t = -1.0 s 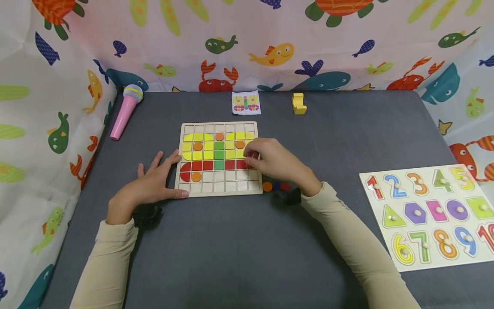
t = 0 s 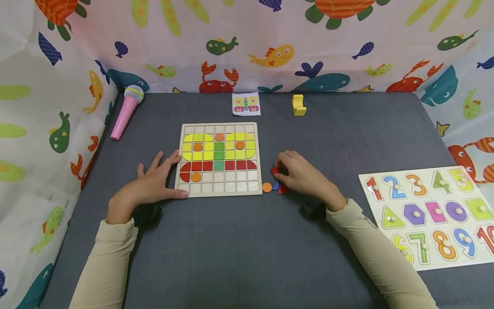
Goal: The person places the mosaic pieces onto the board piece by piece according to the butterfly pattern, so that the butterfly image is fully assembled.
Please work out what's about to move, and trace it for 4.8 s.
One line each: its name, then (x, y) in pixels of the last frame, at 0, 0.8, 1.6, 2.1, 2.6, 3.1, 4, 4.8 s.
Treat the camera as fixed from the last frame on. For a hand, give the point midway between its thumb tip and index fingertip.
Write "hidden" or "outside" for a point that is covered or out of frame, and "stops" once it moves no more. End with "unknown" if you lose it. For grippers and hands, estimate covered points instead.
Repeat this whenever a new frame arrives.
red quarter-circle mosaic piece: (275, 172) (248, 159) (207, 172) stops
blue semicircle mosaic piece: (276, 186) (276, 186) hidden hidden hidden hidden (276, 187) (269, 176)
right hand: (277, 172) (249, 154) (210, 171) (209, 176) (209, 176) (221, 172) (274, 185) (268, 179)

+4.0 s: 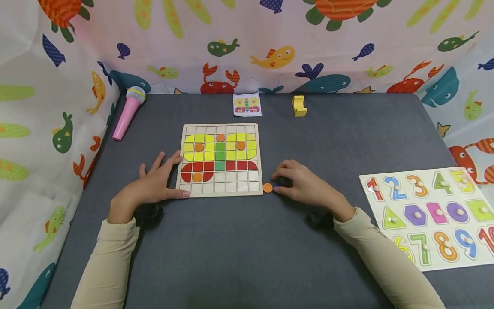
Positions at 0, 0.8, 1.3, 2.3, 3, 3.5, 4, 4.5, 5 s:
blue semicircle mosaic piece: (276, 188) (269, 176) (236, 172) (219, 174) stops
red quarter-circle mosaic piece: (285, 187) (285, 187) (285, 187) (285, 187) (285, 187) (285, 187) (285, 187) (282, 187) (258, 174)
right hand: (275, 186) (269, 179) (238, 173) (221, 176) (228, 173) (265, 172) (284, 185) (285, 187) (258, 176)

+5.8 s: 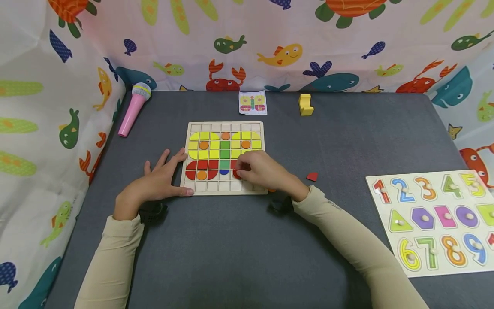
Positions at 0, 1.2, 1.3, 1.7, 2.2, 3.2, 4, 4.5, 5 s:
orange round mosaic piece: (272, 190) (272, 190) (272, 190) (272, 187) (272, 186) (246, 174) stops
right hand: (240, 173) (256, 173) (261, 175) (273, 186) (273, 186) (249, 172) (256, 177) (298, 175) (311, 179)

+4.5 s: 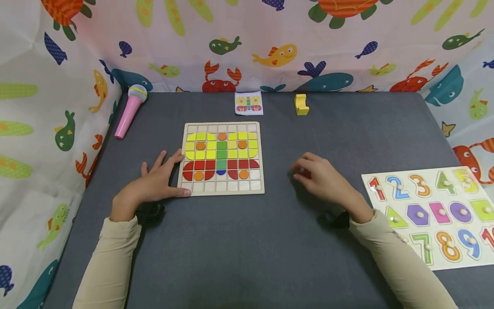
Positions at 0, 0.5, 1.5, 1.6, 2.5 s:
red quarter-circle mosaic piece: (310, 175) (310, 175) (273, 168) (269, 168) (254, 173)
right hand: (294, 174) (308, 177) (274, 170) (270, 169) (261, 173)

